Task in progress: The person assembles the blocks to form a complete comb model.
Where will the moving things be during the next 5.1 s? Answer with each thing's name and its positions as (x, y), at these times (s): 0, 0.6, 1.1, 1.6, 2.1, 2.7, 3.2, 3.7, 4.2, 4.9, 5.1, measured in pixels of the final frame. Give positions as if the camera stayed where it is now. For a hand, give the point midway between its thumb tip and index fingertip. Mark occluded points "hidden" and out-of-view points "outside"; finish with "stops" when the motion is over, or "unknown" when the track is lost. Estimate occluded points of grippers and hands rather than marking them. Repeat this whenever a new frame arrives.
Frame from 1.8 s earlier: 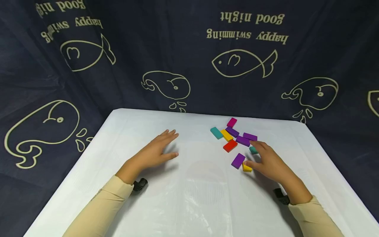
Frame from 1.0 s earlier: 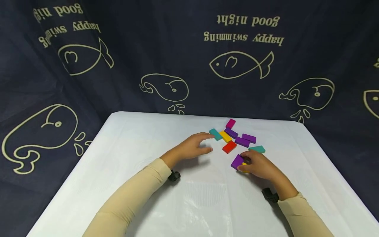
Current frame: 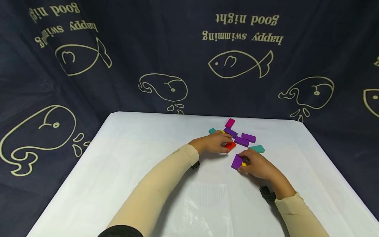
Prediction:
red rectangular block: (230, 147) (227, 149) (223, 152) (215, 156) (202, 139) (195, 133) stops
purple rectangular block: (237, 162) (237, 162) (236, 162) (237, 161) (236, 161) (236, 162) (236, 162) (236, 162) (234, 159) (209, 147) (203, 145)
left hand: (231, 148) (229, 152) (224, 154) (216, 158) (203, 140) (195, 133) stops
right hand: (239, 164) (240, 164) (239, 163) (239, 164) (238, 163) (238, 163) (238, 164) (239, 162) (237, 159) (211, 147) (205, 145)

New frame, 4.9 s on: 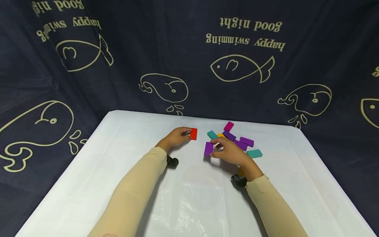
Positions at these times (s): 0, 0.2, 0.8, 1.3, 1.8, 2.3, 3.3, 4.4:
purple rectangular block: (208, 149) (203, 147) (193, 146) stops
right hand: (210, 149) (205, 147) (195, 146) (194, 146) (194, 144) (195, 144) (222, 137) (257, 155)

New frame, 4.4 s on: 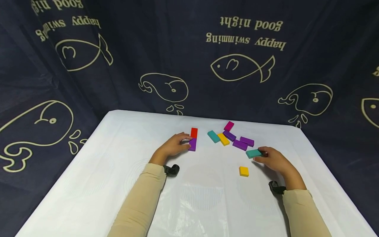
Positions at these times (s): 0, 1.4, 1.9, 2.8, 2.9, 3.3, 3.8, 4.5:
teal rectangular block: (254, 153) (253, 152) (253, 152) (245, 146) (239, 145) (213, 145) (196, 153) (191, 157)
right hand: (258, 155) (255, 154) (256, 154) (247, 147) (242, 145) (216, 145) (197, 153) (194, 158)

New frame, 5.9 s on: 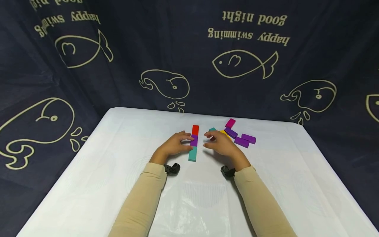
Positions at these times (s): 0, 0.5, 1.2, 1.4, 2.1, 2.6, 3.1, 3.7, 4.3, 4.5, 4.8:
right hand: (205, 141) (213, 130) (217, 133) (217, 133) (214, 133) (214, 134) (213, 134) (213, 137) (220, 135) (231, 142) (242, 157)

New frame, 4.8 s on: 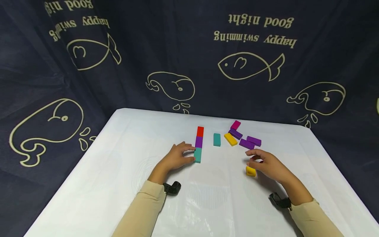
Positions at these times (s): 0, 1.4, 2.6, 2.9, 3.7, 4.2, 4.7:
small yellow square block: (250, 171) (247, 169) (198, 161) (197, 165) stops
right hand: (247, 159) (250, 170) (201, 162) (200, 166) (199, 167) (200, 166) (217, 141)

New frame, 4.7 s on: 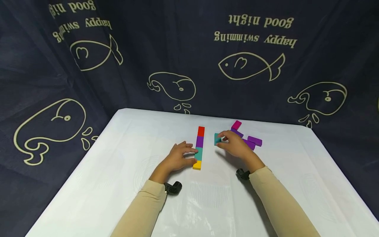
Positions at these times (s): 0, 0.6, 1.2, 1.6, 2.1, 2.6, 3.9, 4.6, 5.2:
teal rectangular block: (217, 139) (218, 139) (218, 139) (217, 139) (215, 145) (209, 157) (198, 179) (195, 176) (195, 176)
right hand: (218, 141) (220, 137) (220, 139) (220, 140) (217, 145) (211, 158) (201, 181) (199, 179) (199, 178)

